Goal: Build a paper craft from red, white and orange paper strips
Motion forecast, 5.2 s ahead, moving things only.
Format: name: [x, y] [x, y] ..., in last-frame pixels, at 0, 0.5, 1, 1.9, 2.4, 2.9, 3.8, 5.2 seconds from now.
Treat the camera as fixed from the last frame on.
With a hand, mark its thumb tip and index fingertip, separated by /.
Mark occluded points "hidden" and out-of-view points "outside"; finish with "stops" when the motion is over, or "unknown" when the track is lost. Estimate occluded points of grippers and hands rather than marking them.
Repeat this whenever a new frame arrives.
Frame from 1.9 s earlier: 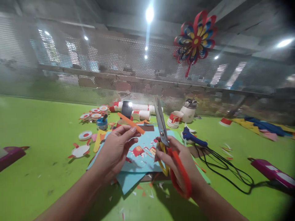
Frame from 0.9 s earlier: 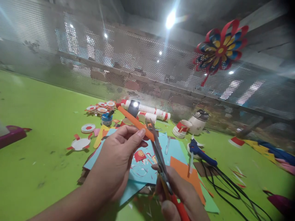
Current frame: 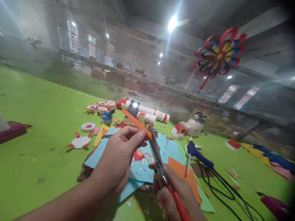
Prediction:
right hand: [159, 188]/[148, 176] [159, 185]/[150, 170] [159, 183]/[151, 171] [157, 183]/[149, 177] [159, 183]/[150, 176] [158, 182]/[151, 174] [168, 175]/[150, 173] [173, 172]/[149, 175]

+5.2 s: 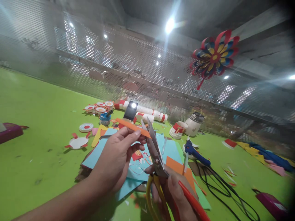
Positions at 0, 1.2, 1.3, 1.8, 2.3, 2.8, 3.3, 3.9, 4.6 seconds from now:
left hand: [143, 131]/[145, 132] [144, 132]/[145, 136] [144, 132]/[144, 137] [144, 131]/[144, 138] [144, 132]/[144, 139] [144, 132]/[144, 139] [145, 132]/[146, 137] [144, 131]/[143, 138] [145, 130]/[143, 137]
right hand: [169, 169]/[146, 173] [168, 171]/[146, 171] [167, 171]/[146, 172] [168, 172]/[145, 172] [167, 174]/[144, 170] [163, 177]/[146, 173] stops

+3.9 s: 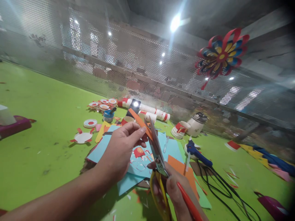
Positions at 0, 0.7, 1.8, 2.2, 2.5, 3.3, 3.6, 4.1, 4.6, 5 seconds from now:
scissors with red and yellow handles: [160, 166] [160, 167] [159, 167] [159, 165] [159, 164] [158, 165] [158, 165] [159, 165] [155, 168] [152, 169]
orange paper strip: [141, 123] [142, 123] [144, 122] [145, 122] [146, 121] [147, 123] [146, 123] [146, 123] [141, 125] [136, 127]
left hand: [149, 128]/[147, 135] [149, 127]/[147, 134] [147, 125]/[143, 134] [151, 132]/[145, 133] [150, 131]/[146, 131] [148, 129]/[144, 130] [148, 129]/[144, 128] [148, 130]/[144, 128] [140, 119]/[139, 123] [138, 122]/[137, 127]
right hand: [168, 172]/[148, 170] [167, 171]/[148, 170] [163, 170]/[148, 174] [161, 166]/[148, 170] [161, 166]/[149, 170] [160, 166]/[149, 171] [161, 166]/[149, 172] [162, 165]/[148, 172] [159, 172]/[148, 179] [154, 172]/[145, 179]

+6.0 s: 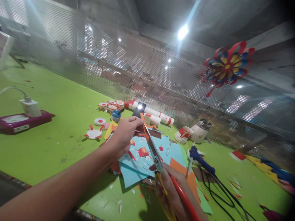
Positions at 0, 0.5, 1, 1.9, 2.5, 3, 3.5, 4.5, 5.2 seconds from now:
orange paper strip: [145, 126] [144, 126] [145, 127] [145, 129] [146, 131] [146, 131] [147, 133] [150, 132] [150, 133]

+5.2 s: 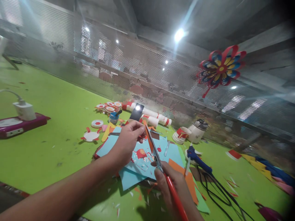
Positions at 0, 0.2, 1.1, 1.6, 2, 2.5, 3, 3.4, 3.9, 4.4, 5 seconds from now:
scissors with red and yellow handles: [159, 165] [158, 165] [158, 165] [159, 163] [159, 162] [162, 161] [162, 162] [161, 162] [162, 163] [162, 160] [163, 156]
orange paper strip: [148, 135] [148, 136] [147, 138] [150, 140] [150, 141] [151, 144] [151, 145] [151, 145] [151, 145] [151, 146] [143, 136]
left hand: [147, 127]/[145, 132] [148, 128]/[145, 131] [147, 128]/[143, 131] [149, 129]/[146, 133] [148, 129]/[146, 133] [150, 131]/[147, 135] [151, 131]/[148, 135] [151, 131]/[147, 137] [151, 131]/[147, 137] [152, 131]/[149, 135] [141, 129]/[143, 129]
right hand: [155, 169]/[152, 176] [155, 168]/[151, 175] [154, 170]/[152, 178] [157, 168]/[153, 176] [156, 168]/[153, 172] [161, 166]/[161, 180] [161, 166]/[163, 183] [160, 167]/[157, 178] [159, 168]/[154, 174] [155, 158]/[156, 159] [156, 148]/[159, 150]

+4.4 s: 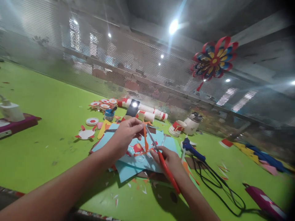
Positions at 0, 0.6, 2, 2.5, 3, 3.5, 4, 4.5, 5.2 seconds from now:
scissors with red and yellow handles: [158, 152] [159, 148] [159, 143] stops
orange paper strip: [146, 139] [138, 130] [150, 144] [152, 147] [152, 147] [152, 148] [153, 151] [155, 155] [156, 156]
left hand: [146, 124]/[143, 128] [136, 123]/[138, 123] [152, 133]/[148, 134] [152, 132]/[150, 135] [152, 132]/[150, 135] [153, 134]/[150, 137] [148, 146]/[162, 144] [156, 151]/[160, 150] [153, 145]/[156, 147]
right hand: [151, 150]/[152, 152] [152, 142]/[155, 143] [152, 146]/[149, 151] [154, 158]/[148, 157] [153, 160]/[147, 158] [151, 157]/[147, 158] [152, 150]/[153, 156] [159, 146]/[162, 152] [156, 143]/[158, 145]

